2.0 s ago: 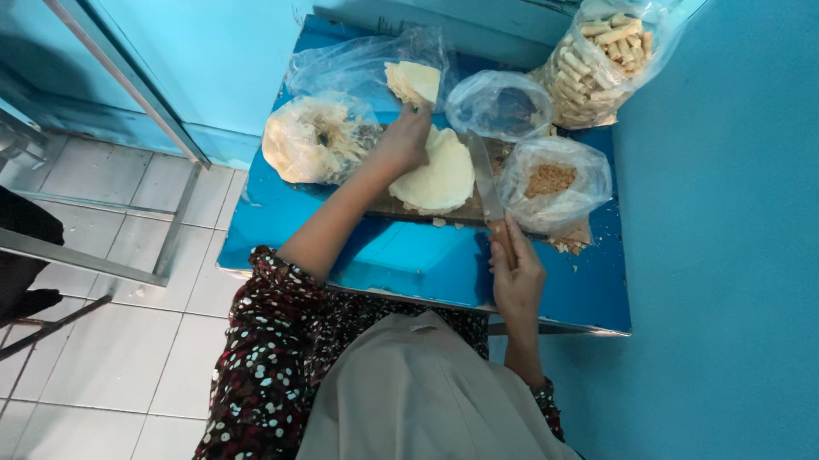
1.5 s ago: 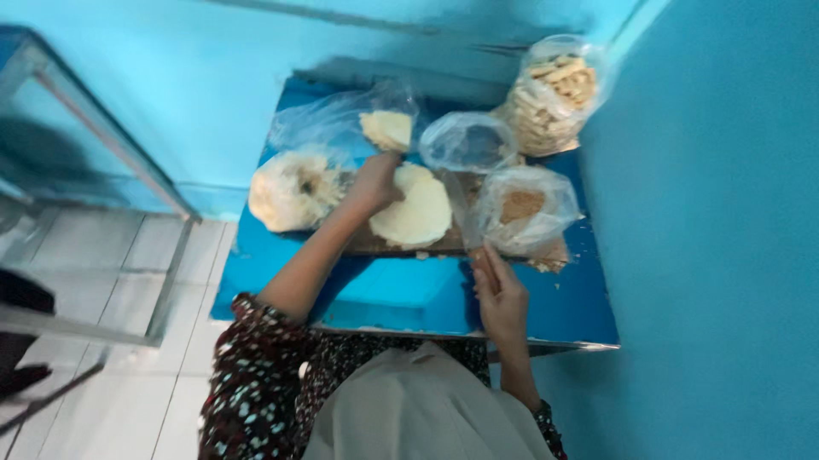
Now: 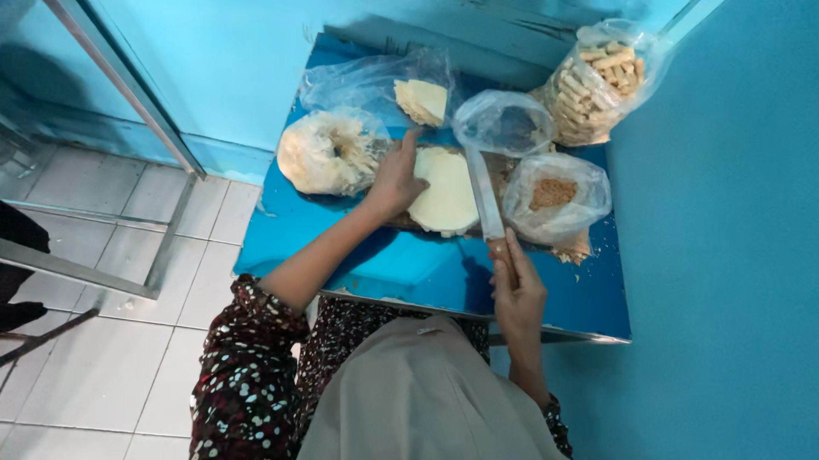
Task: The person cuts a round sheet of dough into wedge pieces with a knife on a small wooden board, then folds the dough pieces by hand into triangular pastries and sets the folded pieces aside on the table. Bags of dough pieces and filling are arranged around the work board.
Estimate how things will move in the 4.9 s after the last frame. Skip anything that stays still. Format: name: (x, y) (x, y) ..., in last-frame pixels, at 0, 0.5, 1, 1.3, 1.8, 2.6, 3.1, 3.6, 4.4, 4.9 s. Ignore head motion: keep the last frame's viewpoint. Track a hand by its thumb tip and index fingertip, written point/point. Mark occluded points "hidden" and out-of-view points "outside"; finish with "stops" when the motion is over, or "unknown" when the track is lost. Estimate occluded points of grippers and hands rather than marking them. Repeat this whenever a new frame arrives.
wooden-handled knife: (489, 215) (475, 216) (524, 220) (526, 211) (521, 203) (512, 202) (515, 204) (519, 204) (523, 201) (527, 202)
pale dough sheet stack: (442, 190) (434, 197) (435, 206) (442, 196) (439, 182) (439, 182) (439, 182) (439, 182) (441, 194) (442, 191)
left hand: (427, 182)/(420, 126) (411, 191)/(409, 167) (458, 196)/(456, 193) (464, 183)/(471, 176) (352, 139)/(325, 103) (185, 419)/(138, 406) (66, 303)/(3, 314) (442, 159)/(461, 140) (460, 177)/(468, 172) (457, 172)/(480, 149)
right hand: (497, 261)/(512, 229) (483, 256)/(495, 226) (522, 267)/(542, 240) (524, 259)/(544, 233) (520, 253)/(537, 227) (516, 249)/(530, 221) (516, 251)/(532, 224) (519, 254)/(536, 228) (522, 254)/(542, 227) (524, 253)/(543, 227)

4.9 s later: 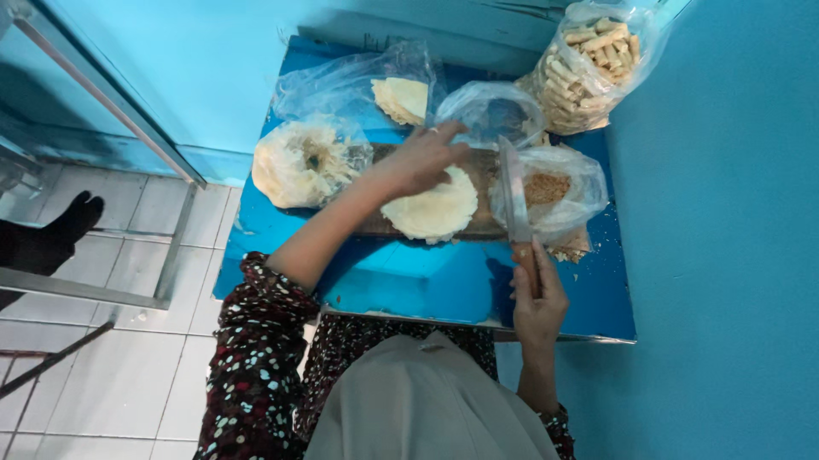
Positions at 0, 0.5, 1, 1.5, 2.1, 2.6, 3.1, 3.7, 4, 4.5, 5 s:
wooden-handled knife: (517, 213) (516, 213) (518, 215) (517, 216) (517, 216) (514, 217) (513, 217) (460, 224) (450, 218) (495, 226) (506, 225)
left hand: (443, 183)/(466, 158) (405, 188)/(402, 187) (418, 185)/(417, 171) (413, 171)/(413, 163) (426, 211)/(422, 194) (428, 232)/(420, 229) (430, 232)/(430, 226) (402, 196)/(394, 167) (393, 187)/(398, 156) (419, 166)/(419, 161) (422, 169)/(433, 161)
right hand: (516, 268)/(536, 240) (518, 266)/(537, 237) (518, 270)/(539, 240) (518, 272)/(536, 242) (518, 272)/(537, 241) (516, 273)/(534, 243) (516, 273)/(533, 242) (478, 272)/(485, 237) (464, 264)/(469, 229) (501, 278)/(517, 247) (505, 281)/(524, 251)

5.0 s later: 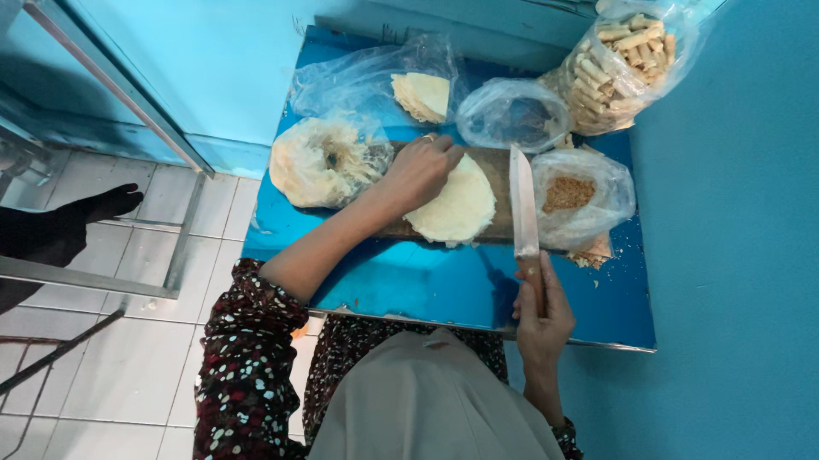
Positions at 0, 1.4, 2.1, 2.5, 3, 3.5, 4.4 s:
wooden-handled knife: (526, 227) (476, 232) (478, 235) (478, 236) (478, 235) (477, 236) (462, 222)
left hand: (441, 166)/(452, 159) (436, 176)/(432, 167) (437, 176)/(433, 170) (440, 176)/(434, 172) (448, 165)/(448, 161) (433, 172)/(439, 164) (425, 123)/(431, 112)
right hand: (524, 285)/(544, 255) (492, 282)/(500, 248) (494, 286)/(502, 252) (495, 287)/(501, 252) (495, 289)/(502, 254) (495, 290)/(501, 255) (474, 274)/(477, 236)

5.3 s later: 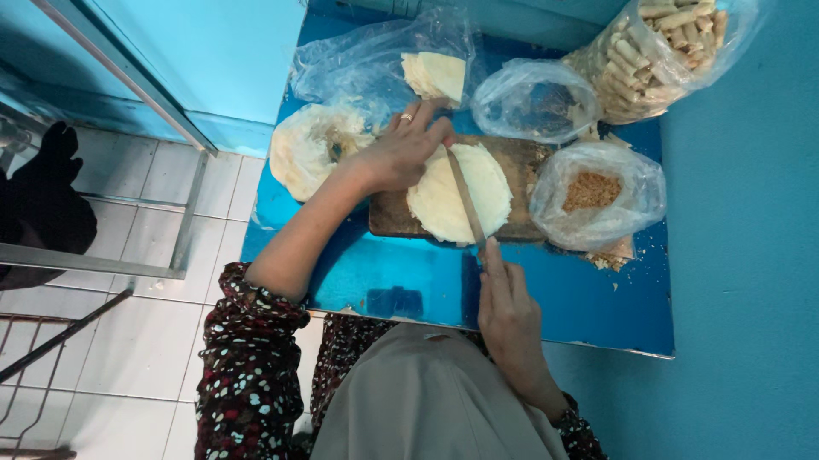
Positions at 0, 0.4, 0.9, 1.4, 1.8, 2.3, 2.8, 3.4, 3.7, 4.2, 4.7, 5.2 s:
left hand: (413, 163)/(445, 141) (412, 159)/(451, 134) (408, 160)/(448, 121) (407, 161)/(450, 122) (431, 157)/(449, 119) (433, 154)/(445, 126) (444, 151)/(447, 143) (447, 151)/(446, 143) (442, 141)/(448, 132) (438, 116)/(445, 98) (427, 170)/(462, 146) (419, 207)/(476, 175)
right hand: (483, 278)/(492, 236) (486, 276)/(496, 236) (481, 276)/(489, 237) (483, 276)/(492, 236) (481, 275)/(491, 237) (485, 279)/(493, 241) (489, 285)/(501, 247) (493, 292)/(504, 253) (491, 292)/(503, 255) (481, 271)/(491, 233) stops

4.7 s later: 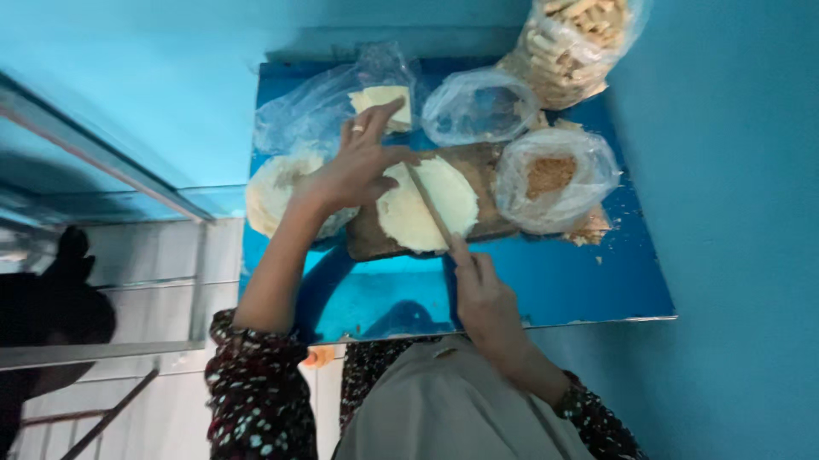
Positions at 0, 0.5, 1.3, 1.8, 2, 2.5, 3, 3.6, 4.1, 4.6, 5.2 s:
wooden-handled knife: (439, 224) (439, 229) (441, 232) (439, 231) (428, 213) (449, 247) (429, 211) (465, 264) (458, 255) (486, 270) (442, 223)
left hand: (391, 190)/(416, 161) (393, 225)/(440, 184) (390, 222)/(444, 182) (394, 223)/(444, 182) (393, 223)/(442, 182) (388, 221)/(437, 180) (389, 225)/(440, 181) (391, 222)/(442, 180) (387, 222)/(441, 178) (388, 220)/(446, 177) (389, 220)/(447, 174)
right hand: (458, 272)/(455, 237) (457, 271)/(456, 236) (460, 276)/(454, 238) (465, 280)/(456, 240) (449, 259)/(442, 218) (481, 301)/(468, 261) (451, 256)/(441, 215) (501, 323)/(489, 279) (490, 307)/(474, 266) (505, 316)/(505, 275) (462, 258)/(454, 220)

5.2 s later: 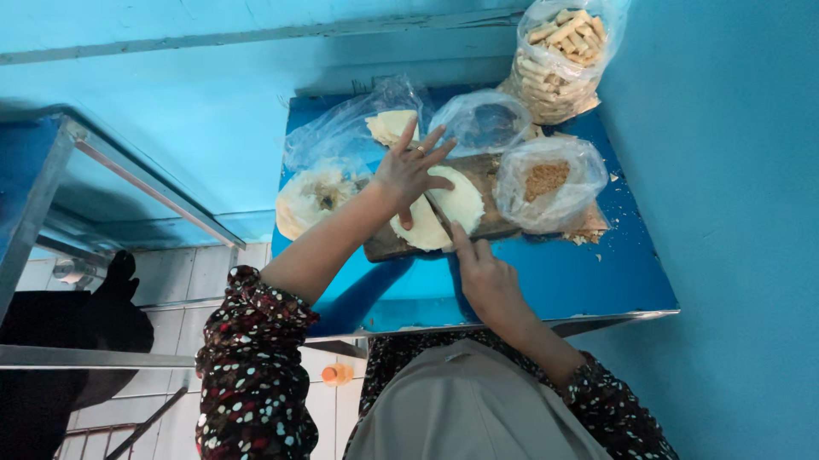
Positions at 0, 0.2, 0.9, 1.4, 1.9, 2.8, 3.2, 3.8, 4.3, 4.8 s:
wooden-handled knife: (444, 224) (437, 216) (477, 261) (625, 211) (604, 213) (604, 227) stops
pale dough sheet stack: (436, 208) (436, 208) (437, 208) (422, 226) (416, 216) (416, 207) (406, 204) (376, 198) (370, 196) (401, 187)
half-round dough piece: hidden hidden hidden (457, 196) (457, 196) (457, 196) (455, 193) (468, 186) (471, 181) (437, 213)
left hand: (400, 229)/(452, 186) (401, 234)/(451, 189) (400, 228)/(452, 184) (402, 226)/(456, 177) (371, 225)/(388, 186) (424, 245)/(431, 223) (391, 196)/(394, 197) (360, 185)/(365, 182) (353, 185)/(359, 179) (379, 171)/(386, 167)
right hand: (466, 259)/(457, 224) (457, 254)/(447, 215) (509, 314)/(500, 272) (624, 252)/(643, 221) (603, 244)/(618, 209) (594, 240)/(629, 200) (485, 232)/(463, 207) (492, 178)/(486, 171) (473, 172)/(478, 158) (434, 188)/(410, 141)

